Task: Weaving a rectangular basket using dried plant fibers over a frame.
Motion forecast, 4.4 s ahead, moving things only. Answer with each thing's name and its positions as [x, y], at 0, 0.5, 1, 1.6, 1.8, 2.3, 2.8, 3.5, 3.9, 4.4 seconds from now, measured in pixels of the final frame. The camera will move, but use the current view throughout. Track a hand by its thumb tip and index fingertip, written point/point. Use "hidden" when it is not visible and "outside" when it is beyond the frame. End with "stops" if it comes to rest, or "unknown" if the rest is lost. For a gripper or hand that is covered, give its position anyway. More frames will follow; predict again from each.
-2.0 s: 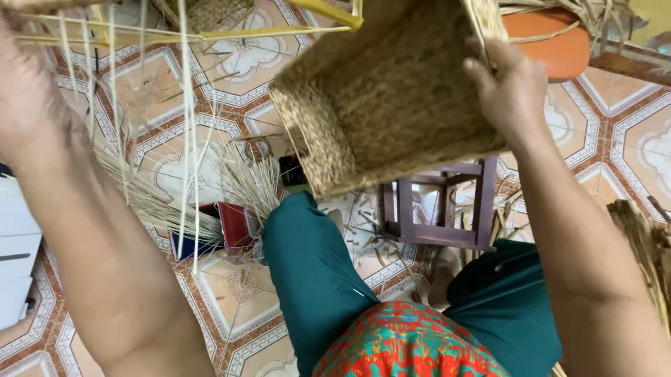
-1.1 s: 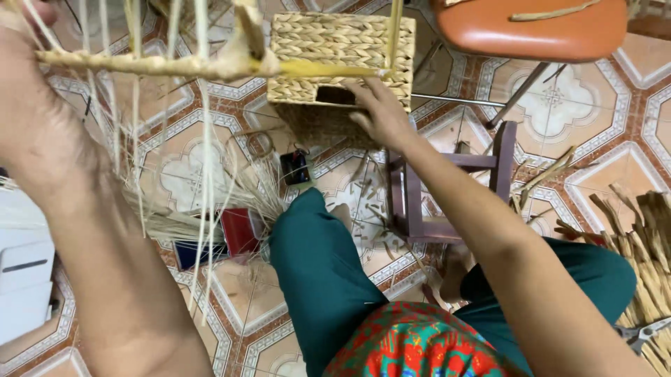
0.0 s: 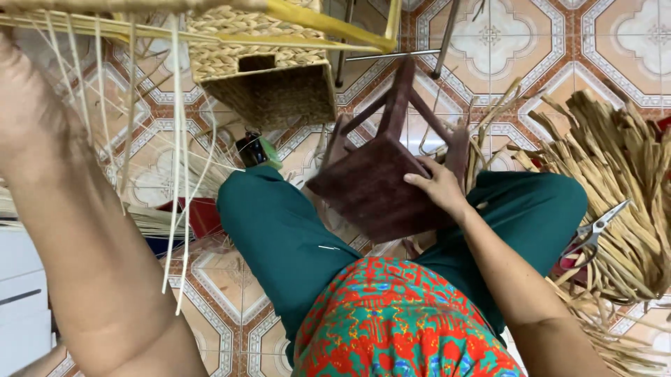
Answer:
yellow basket frame with white spokes: [199, 23] [290, 61] [384, 137] [436, 162] [411, 152] [402, 138] [411, 132] [410, 145] [414, 143] [434, 145]
purple wooden stool: [386, 168] [376, 193] [393, 189] [400, 172] [400, 172] [400, 172] [400, 172] [400, 172] [400, 172] [396, 168]
left hand: [25, 38]/[45, 11] [217, 74]/[234, 84] [354, 205]/[357, 199] [416, 223]/[412, 218] [402, 226]/[400, 210] [317, 215]/[289, 199] [348, 230]/[357, 221] [299, 173]/[286, 160] [303, 186]/[301, 170] [279, 200]/[281, 176]
right hand: [406, 180]/[415, 160] [420, 174]/[412, 178] [437, 166]/[440, 163] [552, 231]/[540, 206] [523, 200]/[516, 177] [511, 171]/[505, 157] [553, 175]/[560, 161] [580, 200]/[591, 189] [504, 237]/[495, 239] [413, 212]/[403, 216]

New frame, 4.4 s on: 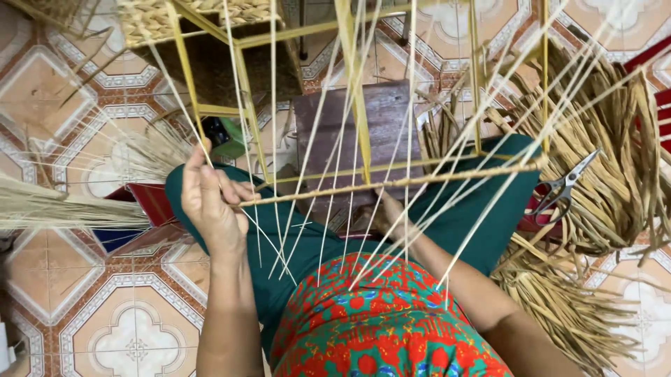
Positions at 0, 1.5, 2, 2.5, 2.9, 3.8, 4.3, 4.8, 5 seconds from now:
purple wooden stool: [356, 141] [357, 133] [357, 127] stops
metal scissors: [565, 185] [565, 185] [565, 185] [565, 185] [561, 176] [529, 202] [532, 185] stops
left hand: [203, 168]/[207, 145] [229, 145]/[235, 130] [241, 144]/[243, 129] [244, 149]/[242, 132] [243, 150]/[245, 138] [274, 195]/[271, 187] [285, 203]/[300, 197] [292, 203]/[303, 199] [292, 202]/[303, 198]
right hand: [379, 186]/[371, 191] [420, 155]/[411, 158] [453, 179]/[444, 169] [452, 265]/[430, 230] [546, 188]/[566, 181] [523, 218]/[540, 202] [572, 133]/[575, 127] [593, 120]/[604, 113] [596, 113]/[600, 108]

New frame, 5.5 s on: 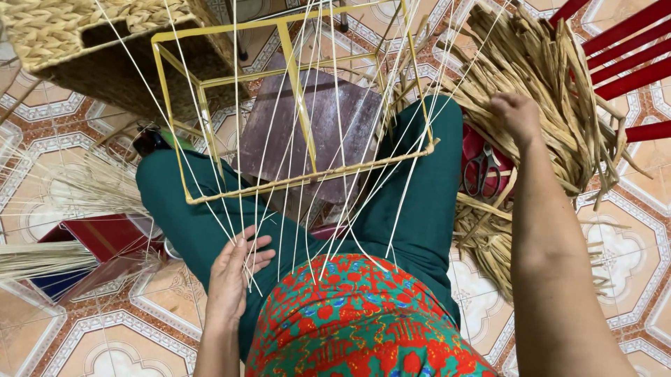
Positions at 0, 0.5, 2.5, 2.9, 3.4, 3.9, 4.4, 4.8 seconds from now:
dried fiber strip with pointed tip: hidden hidden hidden [122, 234] [136, 227] [150, 245] [188, 227] [225, 243]
left hand: [241, 239]/[254, 229] [244, 240]/[253, 230] [185, 253]/[189, 235] [186, 246]/[200, 241] [157, 239]/[180, 231] [144, 224]/[160, 229] [146, 234]/[166, 238] [188, 241]/[201, 228]
right hand: [495, 99]/[491, 97] [539, 82]/[559, 64] [431, 130]/[435, 121] [160, 223]/[163, 213] [164, 216]/[165, 209] [200, 222]/[189, 208] [215, 208]/[221, 199] [249, 211]/[249, 221]

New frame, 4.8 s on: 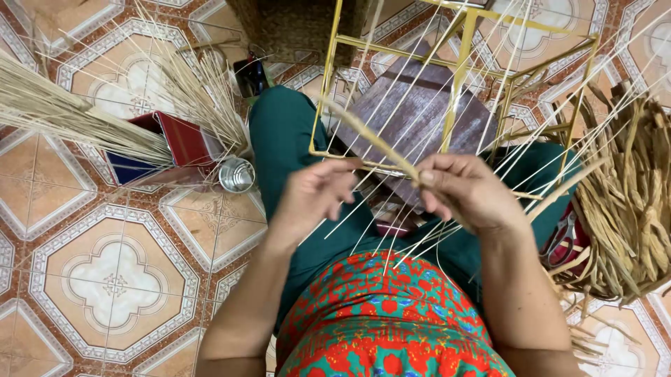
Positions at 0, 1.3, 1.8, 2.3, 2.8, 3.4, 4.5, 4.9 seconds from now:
dried fiber strip with pointed tip: [446, 194] outside [234, 17] stops
dried fiber strip with wide brown end: hidden hidden hidden hidden hidden hidden [434, 117] [420, 129]
left hand: [344, 170]/[355, 164] outside outside [226, 30]/[242, 28] [217, 72]/[228, 67] [227, 81]/[236, 75] [273, 110]/[275, 99] [264, 107]/[263, 100]
right hand: [423, 172]/[415, 181] [603, 169]/[598, 159] [654, 182]/outside [631, 176]/[627, 182] outside [646, 173]/[654, 170] [327, 99]/[333, 91] [335, 117]/[342, 112]

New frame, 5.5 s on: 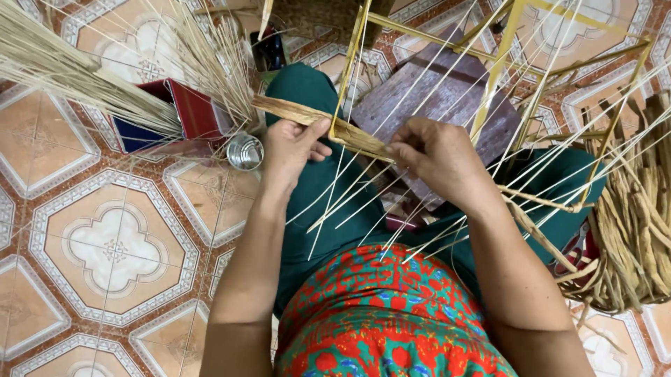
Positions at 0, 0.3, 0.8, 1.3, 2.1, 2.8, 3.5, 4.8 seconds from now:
yellow basket frame with white spokes: [488, 92] [488, 92] [489, 109] [493, 108] [495, 107] [502, 113] [501, 108] [499, 104]
dried fiber strip with wide brown end: [393, 155] [358, 147] [401, 183] [404, 187] [399, 169] [383, 162] [400, 181] [400, 171]
left hand: [326, 124]/[326, 122] [304, 120]/[308, 119] [383, 159]/[386, 142] [378, 157]/[385, 139] [362, 154]/[364, 131] [328, 130]/[333, 121] [370, 146]/[373, 132] [359, 117]/[369, 114]
right hand: [388, 151]/[394, 150] [367, 154]/[373, 154] [422, 202]/[424, 176] [430, 172]/[436, 168] [427, 185]/[427, 171] [426, 202]/[429, 199] [425, 179]/[428, 170] [401, 161]/[410, 153]

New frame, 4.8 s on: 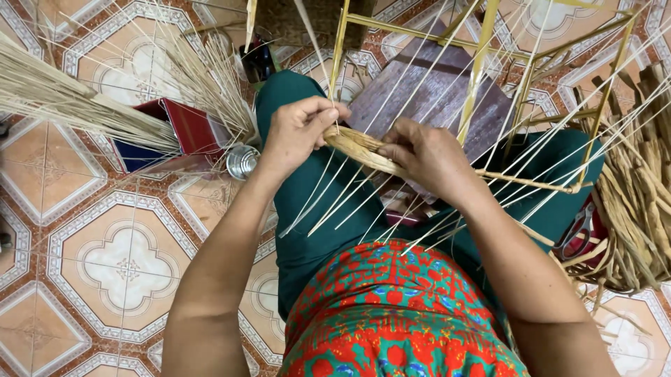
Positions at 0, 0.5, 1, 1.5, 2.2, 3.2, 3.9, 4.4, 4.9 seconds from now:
dried fiber strip with wide brown end: [383, 163] [371, 150] [430, 105] [439, 118] [401, 151] [389, 172] [389, 187] [400, 195] [399, 205]
left hand: [336, 113]/[346, 109] [339, 120]/[342, 116] [346, 131]/[344, 123] [343, 133]/[347, 131] [333, 105]/[339, 102] [359, 130]/[363, 125] [377, 126]/[378, 133] [336, 114]/[325, 87] [323, 118]/[333, 126]
right hand: [381, 153]/[390, 144] [385, 167]/[392, 157] [380, 124]/[373, 111] [375, 106]/[369, 108] [408, 156]/[407, 146] [381, 129]/[382, 130] [390, 154]/[401, 146] [434, 194]/[432, 180] [620, 192]/[619, 184]

